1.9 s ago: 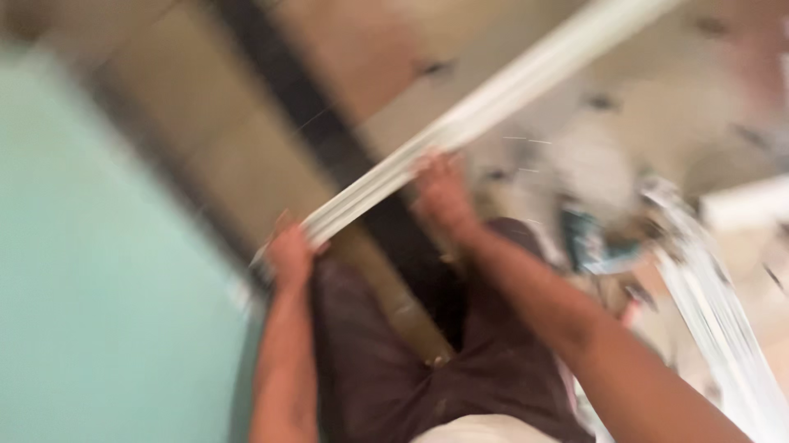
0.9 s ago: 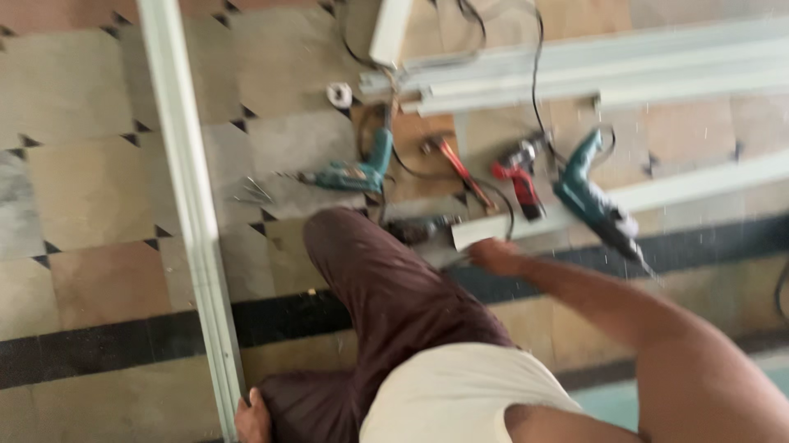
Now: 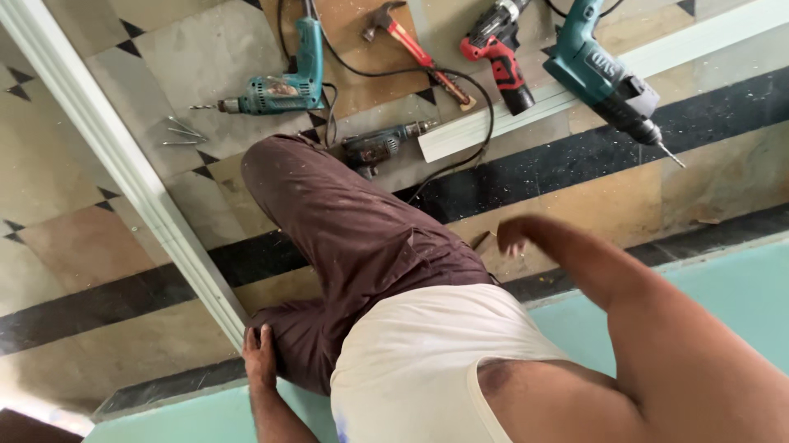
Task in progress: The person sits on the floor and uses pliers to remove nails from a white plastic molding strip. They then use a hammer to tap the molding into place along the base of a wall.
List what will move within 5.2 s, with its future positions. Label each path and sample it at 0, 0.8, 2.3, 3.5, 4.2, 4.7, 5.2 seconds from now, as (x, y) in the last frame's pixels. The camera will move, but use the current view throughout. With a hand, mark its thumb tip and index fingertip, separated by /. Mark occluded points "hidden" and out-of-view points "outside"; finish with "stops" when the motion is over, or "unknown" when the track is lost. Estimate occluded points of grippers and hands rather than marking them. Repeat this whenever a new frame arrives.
red-handled pliers: hidden hidden hidden hidden hidden outside (116, 100)
left hand: (267, 321)/(249, 322) (268, 340)/(247, 343) (267, 343)/(254, 348) (269, 340)/(258, 345) (269, 332)/(259, 337) (266, 330)/(255, 335) (184, 276)/(186, 265)
right hand: (494, 241)/(502, 237) (469, 207)/(480, 202) (329, 267)/(309, 234) (260, 166)/(268, 153) outside outside unknown

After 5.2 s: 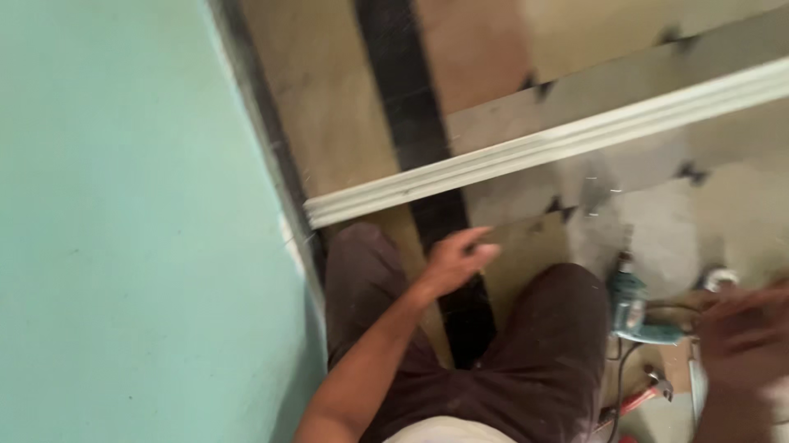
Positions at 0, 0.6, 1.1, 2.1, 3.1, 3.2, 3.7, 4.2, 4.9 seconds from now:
red-handled pliers: (707, 229) (430, 226) (425, 225) (429, 225) (417, 227) (416, 227) (415, 225) (416, 226) (436, 235)
left hand: (490, 247)/(485, 227) (421, 210)/(432, 221) (415, 212)/(424, 225) (411, 215)/(429, 220) (411, 216)/(416, 233) (410, 216)/(416, 232) (410, 214)/(418, 232) (411, 216)/(418, 229) (398, 218)/(409, 231)

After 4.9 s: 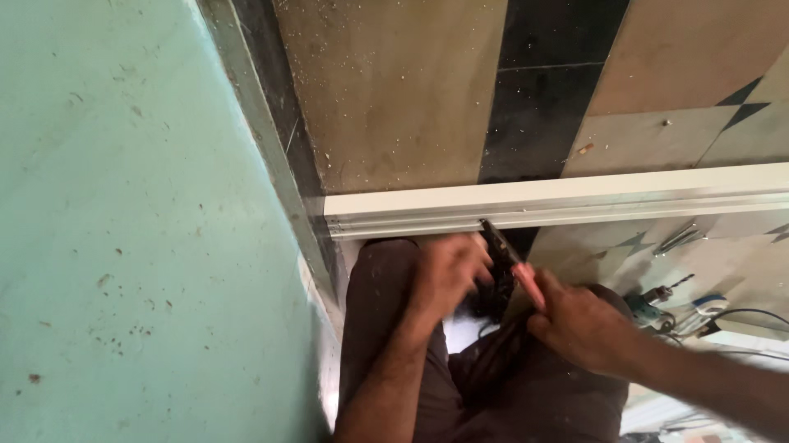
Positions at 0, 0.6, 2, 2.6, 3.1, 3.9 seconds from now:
red-handled pliers: (520, 271) (469, 278) (454, 270) (453, 273) (455, 264) (455, 275)
left hand: (476, 241)/(484, 260) (373, 36)/(331, 10) (379, 41)/(340, 11) (378, 38)/(338, 7) unknown
right hand: (537, 326)/(545, 282) (489, 321)/(464, 290) (456, 288)/(455, 286) (461, 298)/(439, 288) (465, 291)/(447, 289) (468, 302)/(441, 289)

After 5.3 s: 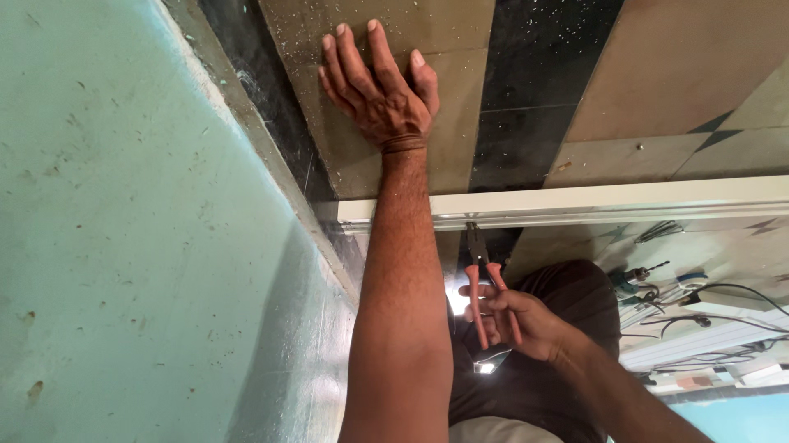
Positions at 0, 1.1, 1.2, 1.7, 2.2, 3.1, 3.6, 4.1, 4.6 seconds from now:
red-handled pliers: (482, 269) (482, 272) (483, 269) (485, 265) (497, 286) (494, 271) (506, 259) (497, 269) (496, 267)
right hand: (491, 298)/(464, 289) (493, 308)/(475, 298) (492, 305)/(471, 295) (505, 295)/(469, 289) (505, 319)/(501, 299) (502, 304)/(478, 299) (524, 299)/(521, 278) (514, 311)/(491, 304) (516, 316)/(491, 299)

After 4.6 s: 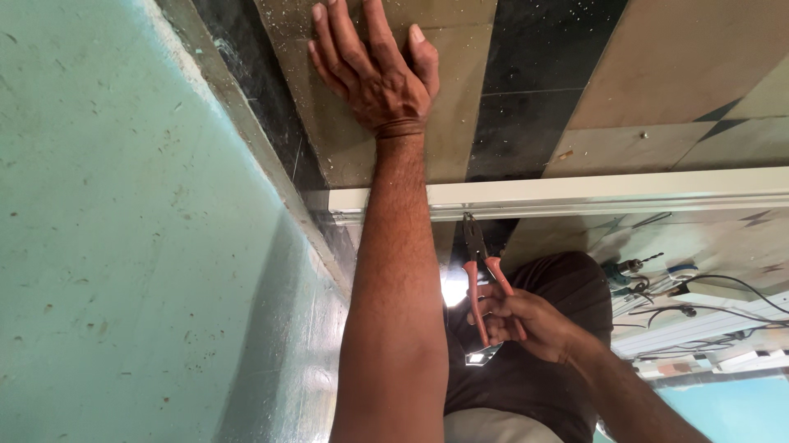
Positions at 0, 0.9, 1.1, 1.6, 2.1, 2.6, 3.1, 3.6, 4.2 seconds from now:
long white grooved molding strip: (558, 197) (558, 197) (558, 197) (558, 197) (558, 197) (558, 197) (558, 197) (558, 197) (691, 205)
red-handled pliers: (481, 265) (478, 263) (478, 263) (478, 259) (475, 252) (494, 253) (494, 277) (505, 272) (525, 279)
left hand: (407, 28)/outside (406, 29)/outside (406, 29)/outside (406, 27)/outside (405, 22)/outside (408, 24)/outside (416, 6)/outside (450, 4)/outside (393, 184)/(397, 148)
right hand: (500, 312)/(475, 296) (490, 309)/(464, 297) (488, 307)/(463, 297) (501, 280)/(460, 287) (494, 281)/(460, 278) (495, 290)/(512, 272) (502, 316)/(500, 301) (499, 289)/(489, 279) (569, 338)/(590, 318)

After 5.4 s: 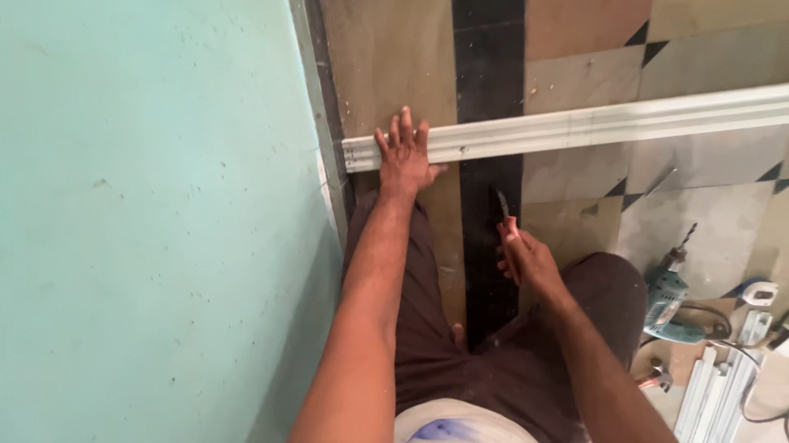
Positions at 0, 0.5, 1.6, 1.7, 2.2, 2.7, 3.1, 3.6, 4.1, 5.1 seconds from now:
long white grooved molding strip: (565, 128) (562, 122) (561, 127) (561, 127) (561, 127) (555, 117) (550, 113) (550, 116) (551, 119) (561, 114)
red-handled pliers: (508, 226) (521, 173) (483, 185) (479, 183) (475, 182) (473, 177) (469, 173) (469, 174) (469, 177) (486, 212)
left hand: (444, 169)/(423, 118) (469, 145)/(458, 106) (476, 186)/(471, 174) (470, 183)/(465, 174) (467, 179)/(460, 172) (425, 106)/(407, 85) (423, 113)/(404, 87) (421, 115)/(403, 89) (421, 120)/(402, 95) (443, 110)/(425, 94)
right hand: (513, 235)/(502, 232) (530, 171)/(530, 162) (496, 225)/(485, 205) (490, 219)/(479, 200) (477, 207)/(457, 206) (467, 194)/(458, 207) (467, 191)/(456, 206) (466, 195)/(456, 209) (470, 192)/(455, 202) (483, 240)/(488, 214)

